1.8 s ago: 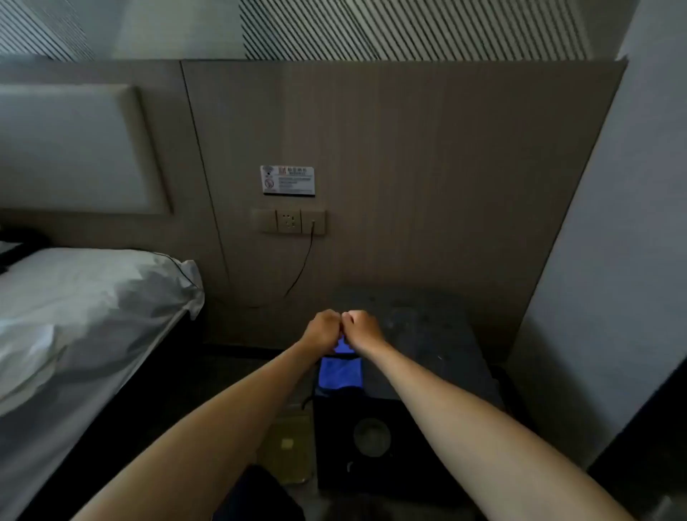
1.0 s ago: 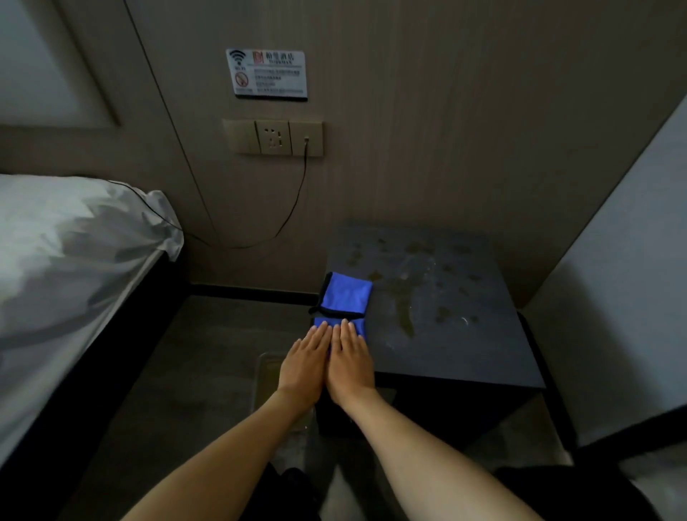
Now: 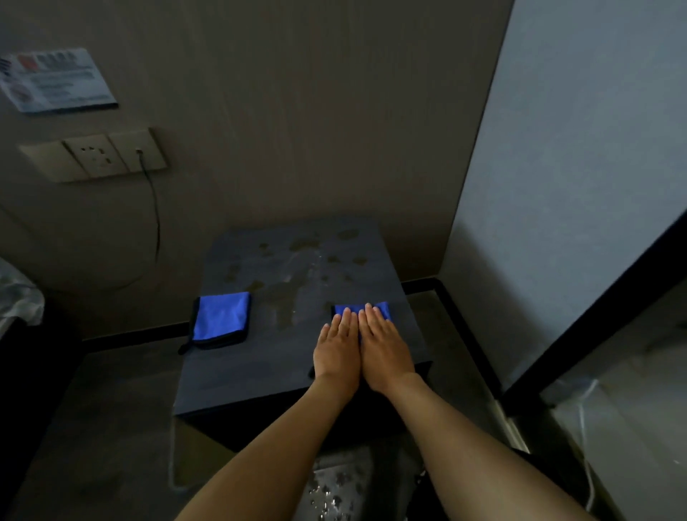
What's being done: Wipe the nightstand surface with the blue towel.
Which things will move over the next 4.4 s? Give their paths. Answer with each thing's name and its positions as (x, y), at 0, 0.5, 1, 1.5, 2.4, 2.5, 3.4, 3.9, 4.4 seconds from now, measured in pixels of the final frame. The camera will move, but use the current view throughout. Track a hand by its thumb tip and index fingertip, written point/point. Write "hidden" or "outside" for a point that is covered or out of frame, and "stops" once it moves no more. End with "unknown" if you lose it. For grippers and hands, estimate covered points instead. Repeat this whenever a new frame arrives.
blue towel with dark gray back and black trim: (360, 330) (389, 309) (323, 304) (278, 305) (237, 313) (225, 316) (241, 293) (310, 271) (366, 259)
blue towel with black trim: (220, 319) (220, 319) (220, 319) (219, 316) (215, 369) (212, 370) (214, 363) stops
left hand: (354, 348)/(353, 308) (385, 321)/(383, 285) (314, 314)/(312, 284) (240, 326)/(231, 296) (248, 371)/(234, 339) (245, 373)/(235, 342) (229, 301)/(226, 280) (311, 286)/(302, 256) (364, 277)/(357, 242)
right hand: (355, 343)/(360, 307) (384, 319)/(390, 284) (318, 314)/(322, 284) (275, 318)/(280, 287) (230, 322)/(237, 295) (217, 326)/(224, 300) (234, 297)/(239, 277) (309, 277)/(310, 253) (364, 271)/(365, 241)

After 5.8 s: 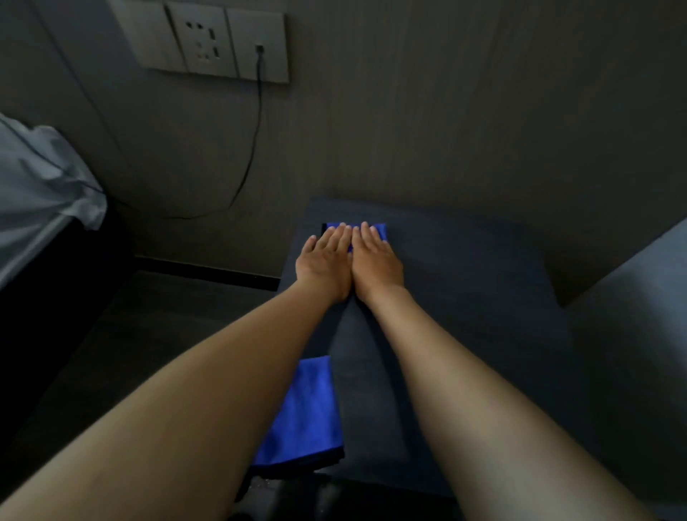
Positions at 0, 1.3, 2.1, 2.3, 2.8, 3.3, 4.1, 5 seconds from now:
blue towel with dark gray back and black trim: (353, 242) (415, 218) (523, 247) (531, 278) (573, 428) (551, 475) (489, 344) (442, 221)
left hand: (349, 262)/(347, 223) (410, 234)/(408, 202) (524, 255)/(518, 229) (532, 286)/(525, 255) (579, 444)/(567, 387) (550, 505)/(542, 439) (486, 353)/(480, 313) (435, 225)/(434, 204)
right hand: (353, 246)/(361, 222) (414, 221)/(422, 200) (529, 254)/(534, 232) (532, 287)/(541, 257) (573, 443)/(588, 391) (543, 495)/(562, 437) (485, 352)/(501, 314) (437, 223)/(452, 202)

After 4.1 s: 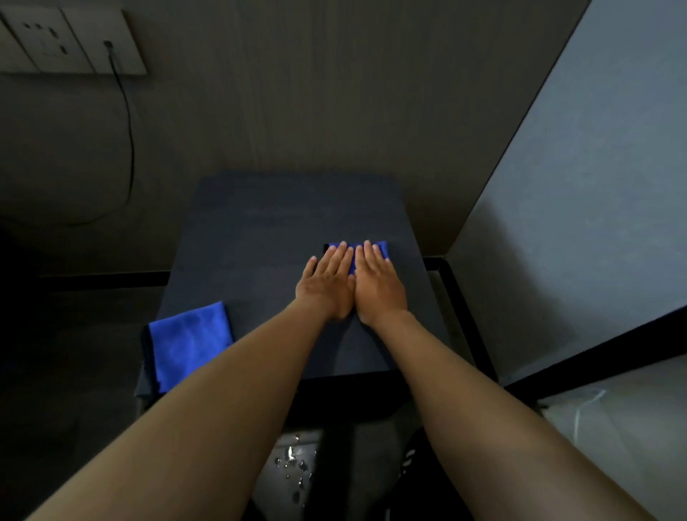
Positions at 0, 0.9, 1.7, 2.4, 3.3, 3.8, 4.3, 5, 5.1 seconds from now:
blue towel with dark gray back and black trim: (356, 266) (321, 181) (293, 251) (305, 345) (248, 348) (249, 272) (250, 205) (231, 183) (231, 184)
blue towel with black trim: (189, 345) (189, 345) (189, 345) (189, 345) (177, 337) (196, 310) (226, 286) (240, 309) (240, 309)
left hand: (352, 273)/(347, 245) (314, 185)/(312, 168) (284, 261)/(282, 235) (297, 361)/(294, 320) (205, 351)/(184, 313) (214, 320)/(197, 286) (234, 282)/(224, 261) (215, 194)/(214, 179) (215, 190)/(213, 176)
right hand: (354, 273)/(363, 241) (316, 183)/(327, 164) (290, 260)/(302, 231) (302, 358)/(315, 317) (220, 359)/(241, 317) (228, 276)/(242, 247) (232, 209)/(243, 189) (217, 185)/(225, 167) (217, 185)/(225, 166)

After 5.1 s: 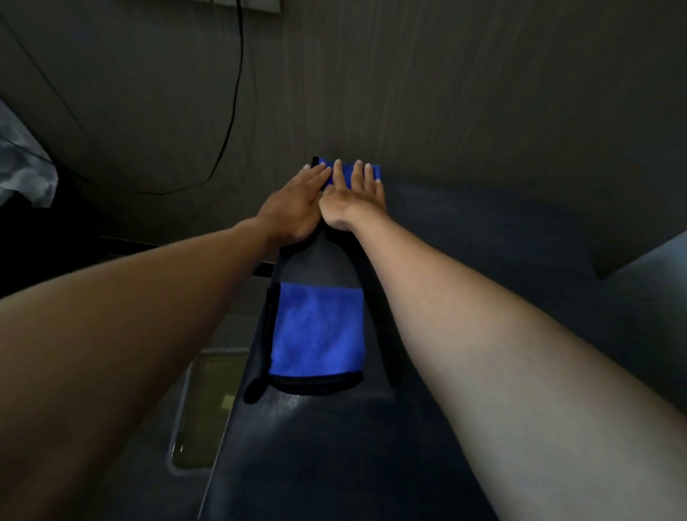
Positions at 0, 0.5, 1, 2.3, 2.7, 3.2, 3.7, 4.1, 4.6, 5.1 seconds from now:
blue towel with dark gray back and black trim: (348, 185) (325, 219) (311, 301) (314, 343) (321, 316) (339, 310) (403, 325) (428, 394) (451, 509) outside
blue towel with black trim: (317, 335) (317, 335) (317, 335) (303, 420) (301, 412) (290, 436) stops
left hand: (329, 191)/(326, 170) (304, 235)/(306, 201) (288, 335)/(287, 279) (268, 409)/(278, 340) (281, 371)/(288, 311) (310, 337)/(313, 310) (384, 335)/(374, 316) (410, 409)/(407, 376) outside/(418, 513) outside
right hand: (331, 184)/(343, 159) (306, 223)/(322, 192) (289, 309)/(308, 264) (294, 346)/(312, 297) (302, 319)/(318, 275) (322, 320)/(336, 276) (389, 332)/(399, 287) (410, 409)/(425, 349) outside/(445, 451) outside

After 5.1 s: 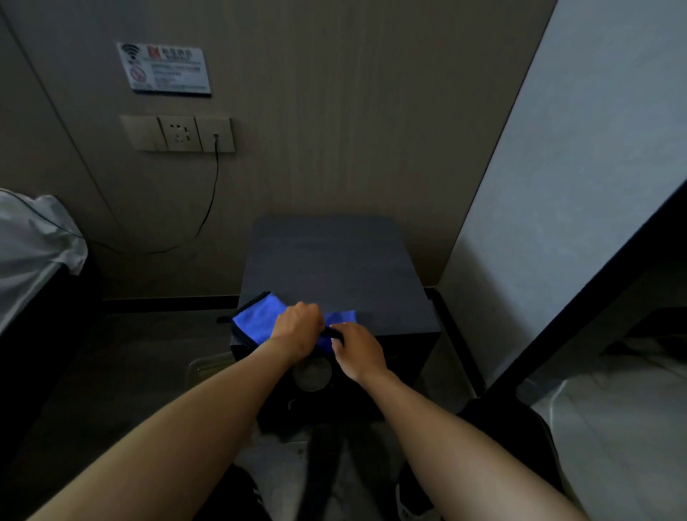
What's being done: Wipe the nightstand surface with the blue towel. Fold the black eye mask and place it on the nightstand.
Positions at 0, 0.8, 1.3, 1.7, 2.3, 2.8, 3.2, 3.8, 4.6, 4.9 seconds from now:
blue towel with dark gray back and black trim: (335, 330) (320, 287) (329, 280) (326, 284) (330, 270) (337, 275) (329, 284) (321, 285) (324, 280) (325, 275)
left hand: (316, 322)/(311, 326) (327, 242)/(314, 237) (283, 258)/(279, 261) (284, 241)/(281, 255) (278, 240)/(284, 236) (290, 256)/(293, 252) (334, 248)/(335, 238) (304, 238)/(297, 227) (306, 249)/(302, 250) (312, 261)/(306, 253)
right hand: (334, 337)/(330, 326) (358, 279)/(355, 286) (356, 238)/(361, 242) (375, 277)/(375, 270) (380, 266)/(390, 212) (385, 256)/(378, 248) (367, 294)/(355, 269) (328, 275)/(325, 277) (343, 243)/(335, 248) (348, 264)/(350, 246)

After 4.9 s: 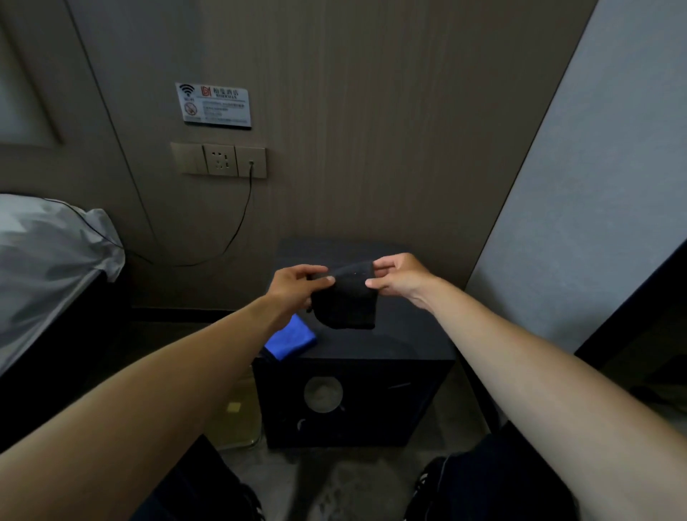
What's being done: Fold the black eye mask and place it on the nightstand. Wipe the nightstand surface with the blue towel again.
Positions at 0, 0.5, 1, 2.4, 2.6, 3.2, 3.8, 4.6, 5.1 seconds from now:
blue towel with dark gray back and black trim: (346, 295) (352, 290) (377, 287) (394, 255) stops
left hand: (334, 282)/(328, 274) (334, 279)/(332, 274) (355, 277)/(348, 269) (382, 242)/(377, 236) (381, 239)/(376, 237) (371, 232)/(366, 233) (318, 309)/(314, 310) (279, 342)/(276, 323) (271, 352)/(266, 315)
right hand: (367, 286)/(369, 270) (376, 270)/(375, 273) (398, 264)/(395, 267) (409, 244)/(410, 243) (408, 243)/(410, 243) (388, 243)/(393, 237) (331, 304)/(331, 300) (282, 334)/(285, 314) (272, 343)/(280, 314)

